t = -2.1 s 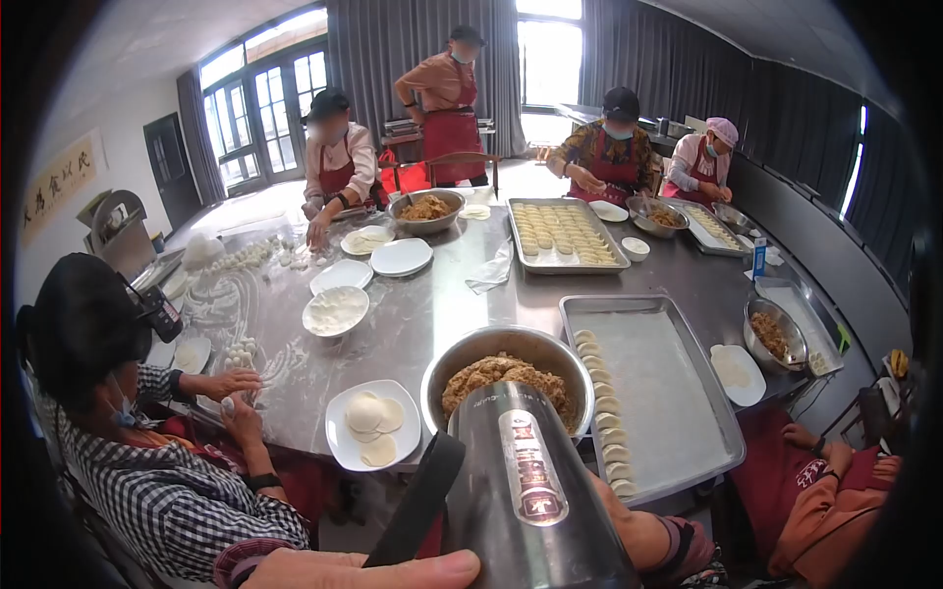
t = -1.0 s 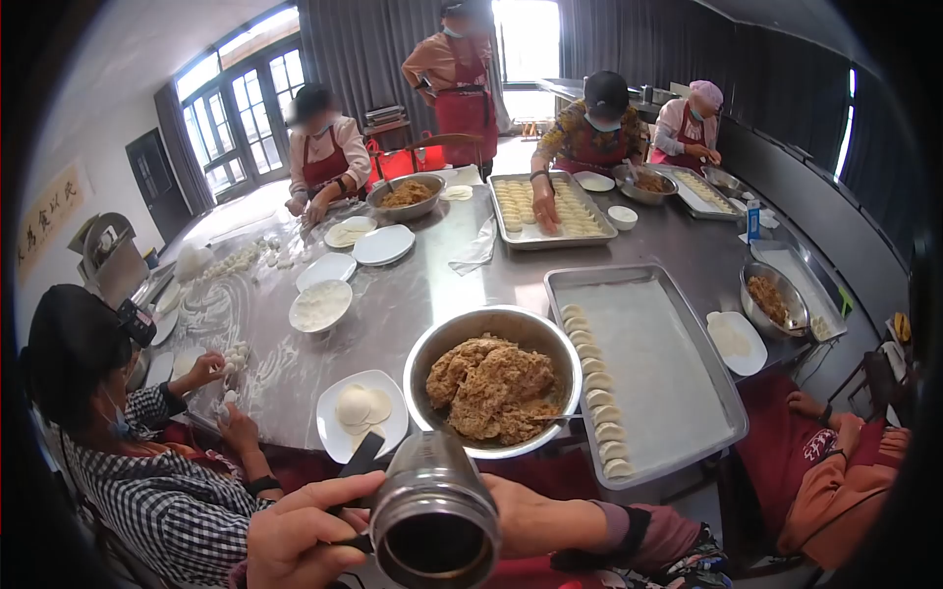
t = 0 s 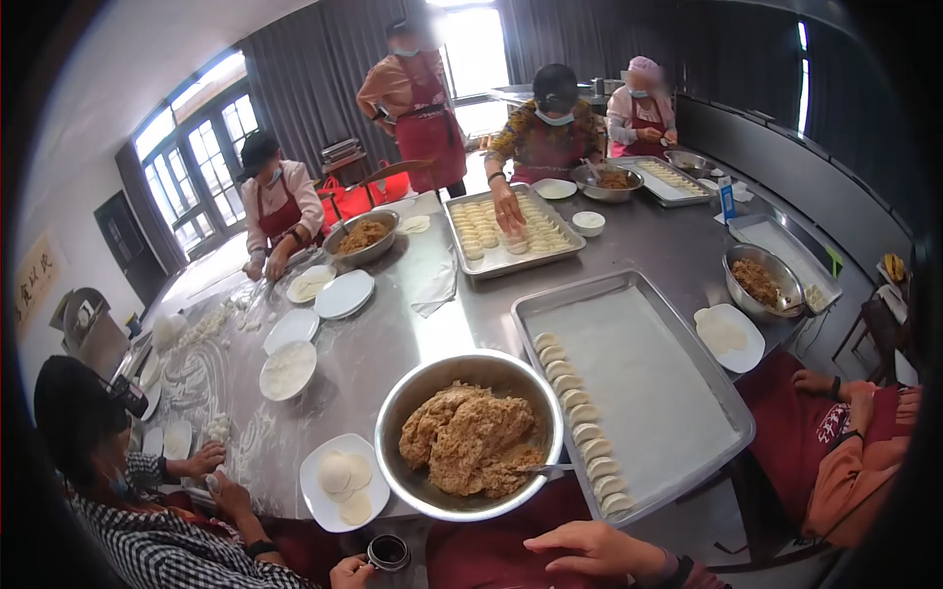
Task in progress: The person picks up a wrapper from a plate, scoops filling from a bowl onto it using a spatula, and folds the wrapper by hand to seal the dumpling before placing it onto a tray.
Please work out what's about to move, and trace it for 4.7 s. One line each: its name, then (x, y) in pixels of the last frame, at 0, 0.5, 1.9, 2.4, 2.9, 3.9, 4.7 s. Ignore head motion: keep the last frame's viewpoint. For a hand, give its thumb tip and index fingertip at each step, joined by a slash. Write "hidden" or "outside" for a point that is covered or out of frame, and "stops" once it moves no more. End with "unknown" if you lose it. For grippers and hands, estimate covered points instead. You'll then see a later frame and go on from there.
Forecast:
round dumpling wrapper: hidden hidden hidden hidden hidden (319, 469) (342, 471)
left hand: (369, 564)/(371, 562) (401, 559)/(397, 556) (428, 424)/(429, 421) unknown
right hand: (547, 568)/(527, 544) (568, 550)/(553, 526) (540, 543)/(531, 520) unknown

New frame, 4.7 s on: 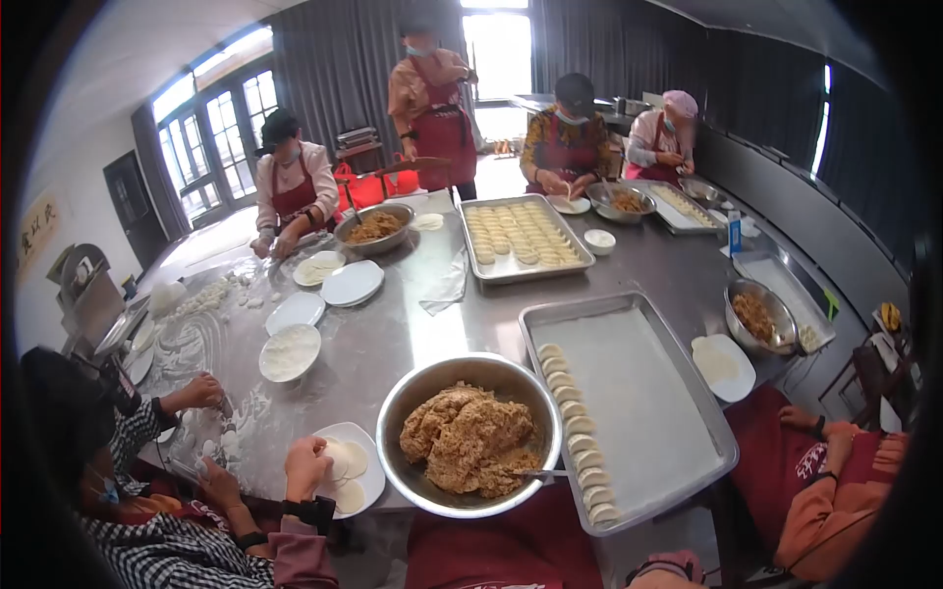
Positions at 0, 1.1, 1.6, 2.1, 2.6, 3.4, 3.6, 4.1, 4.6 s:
round dumpling wrapper: (337, 459) (359, 476) (360, 487) (370, 498) (371, 510) (388, 507) (392, 507) (402, 505) (418, 502)
left hand: (326, 459)/(320, 445) (346, 474)/(340, 463) (341, 486)/(345, 470) (361, 502)/(362, 481) (357, 510)/(366, 491) (363, 509)/(384, 490) unknown
right hand: outside outside outside (542, 487)/(544, 460) (555, 458)/(551, 455) (531, 473)/(536, 470) (526, 476)/(532, 472) (538, 470)/(543, 469) (541, 461)/(545, 461)

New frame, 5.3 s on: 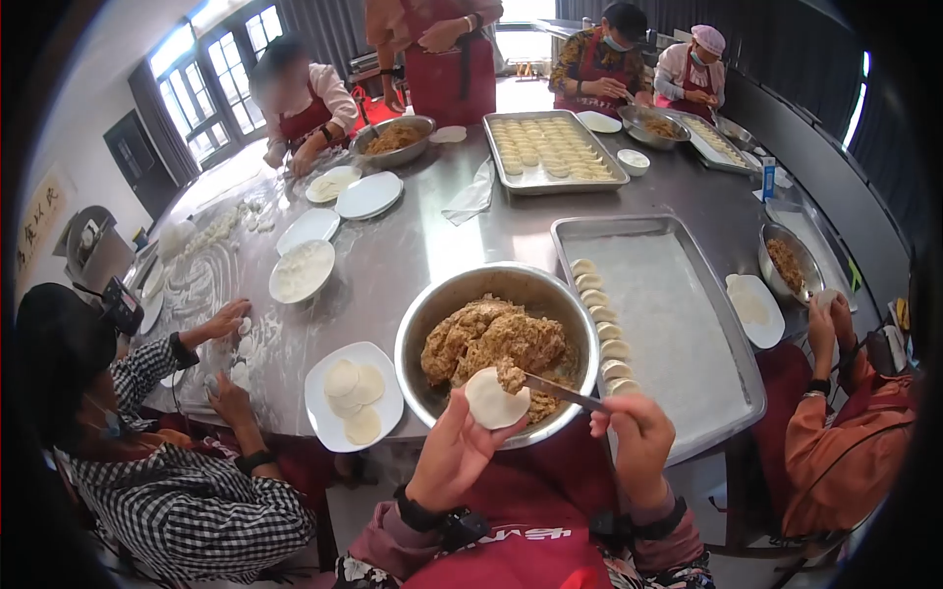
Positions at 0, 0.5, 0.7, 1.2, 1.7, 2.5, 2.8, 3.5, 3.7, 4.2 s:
round dumpling wrapper: (495, 398) (487, 396) (479, 398) (479, 404) (481, 412) (492, 423) (481, 421) (444, 423) (473, 433) (518, 448)
flat metal filling spatula: (557, 392) (515, 425) (532, 404) (522, 425) (556, 414) (535, 434) (546, 420) (580, 405) (561, 398) (579, 397)
left hand: (455, 387)/(491, 372) (442, 383)/(491, 371) (431, 385)/(481, 372) (429, 390)/(485, 379) (428, 397)/(481, 386) (444, 407)/(497, 401) (438, 407)/(485, 398) (394, 414)/(439, 400) (426, 417)/(470, 405) (491, 433)/(524, 424)
right hand: (612, 410)/(606, 403) (545, 479)/(532, 466) (575, 446)/(568, 434) (559, 467)/(551, 457) (626, 417)/(616, 412) (599, 433)/(587, 427) (607, 415)/(595, 412) (608, 402)/(600, 396) (579, 410)/(574, 398) (535, 471)/(532, 466)

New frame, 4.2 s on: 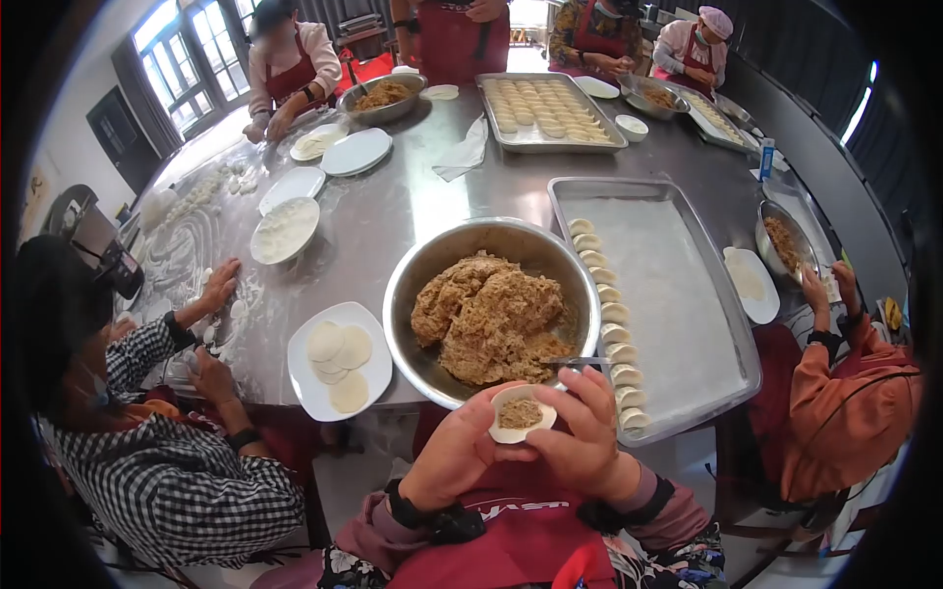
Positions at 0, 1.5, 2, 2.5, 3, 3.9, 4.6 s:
left hand: (492, 398)/(525, 389) (517, 426)/(520, 390) (518, 426)/(523, 399) (516, 423)/(516, 390) (526, 435)/(533, 406) stops
right hand: (539, 440)/(536, 434) (533, 424)/(546, 411) (535, 428)/(546, 415) (537, 427)/(541, 415) (538, 420)/(546, 412) (530, 420)/(539, 412) (529, 426)/(536, 416)

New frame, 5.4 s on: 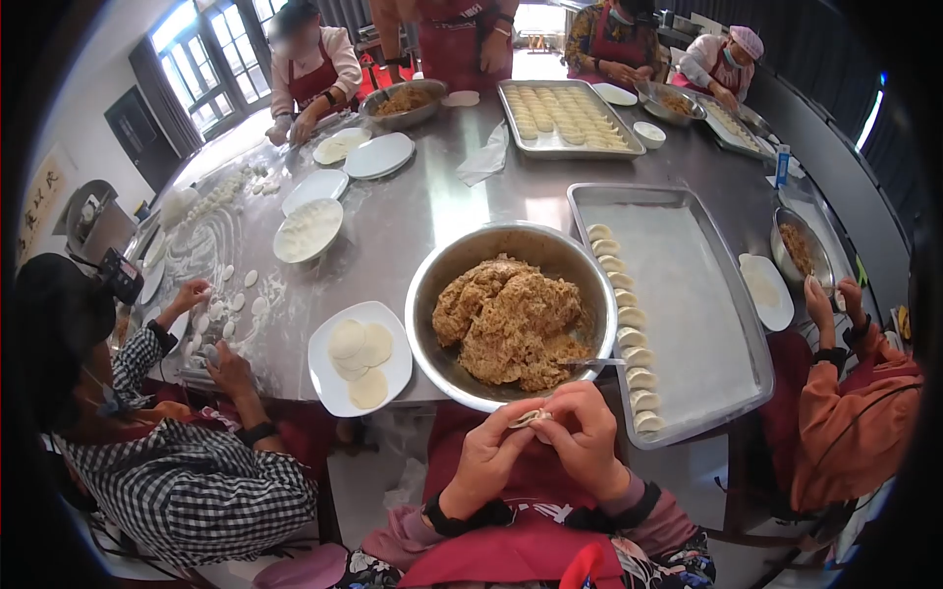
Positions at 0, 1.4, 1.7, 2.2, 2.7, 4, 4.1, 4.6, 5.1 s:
round dumpling wrapper: (529, 420) (529, 431) (536, 426) (533, 441) (537, 425) (546, 415) (544, 419) (565, 404) (591, 413)
left hand: (530, 432)/(538, 399) (525, 427)/(531, 395) (534, 432)/(534, 390) (530, 436)/(533, 397) (536, 441)/(522, 387) (550, 427)/(543, 398) (556, 435)/(548, 392) (533, 393)/(570, 369) (544, 387)/(595, 379)
right hand: (535, 420)/(542, 412) (528, 421)/(535, 414) (531, 419)/(538, 405) (532, 420)/(539, 414) (528, 442)/(515, 411) (551, 419)/(548, 406) (552, 420)/(547, 409) (574, 391)/(567, 380) (600, 407)/(598, 383)

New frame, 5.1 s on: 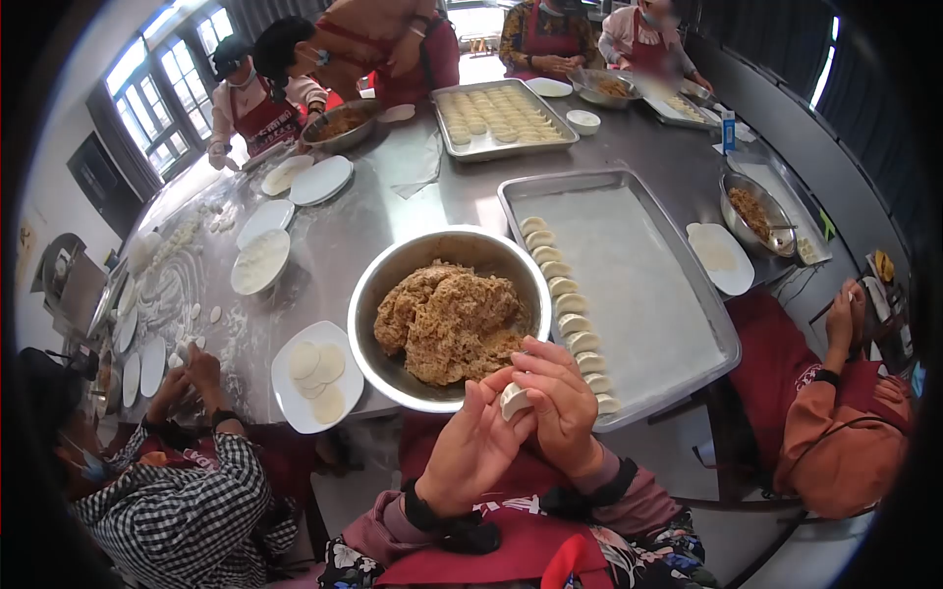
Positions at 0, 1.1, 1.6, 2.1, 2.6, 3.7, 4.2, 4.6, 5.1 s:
round dumpling wrapper: (516, 401) (523, 416) (528, 432) (524, 427) (528, 416) (603, 213) (529, 205) (529, 212) (528, 214)
left hand: (460, 380)/(519, 367) (508, 382)/(552, 382) (501, 383)/(553, 394) (486, 380)/(548, 385) (482, 379)/(541, 378) (317, 375)/(343, 356) (280, 380)/(293, 366) stops
right hand: (523, 394)/(518, 371) (528, 430)/(521, 422) (528, 437)/(521, 425) (527, 422)/(522, 417) (531, 418)/(529, 388) (599, 212)/(600, 210) (525, 205)/(529, 202) (535, 213)/(536, 207) (535, 213)/(536, 206)

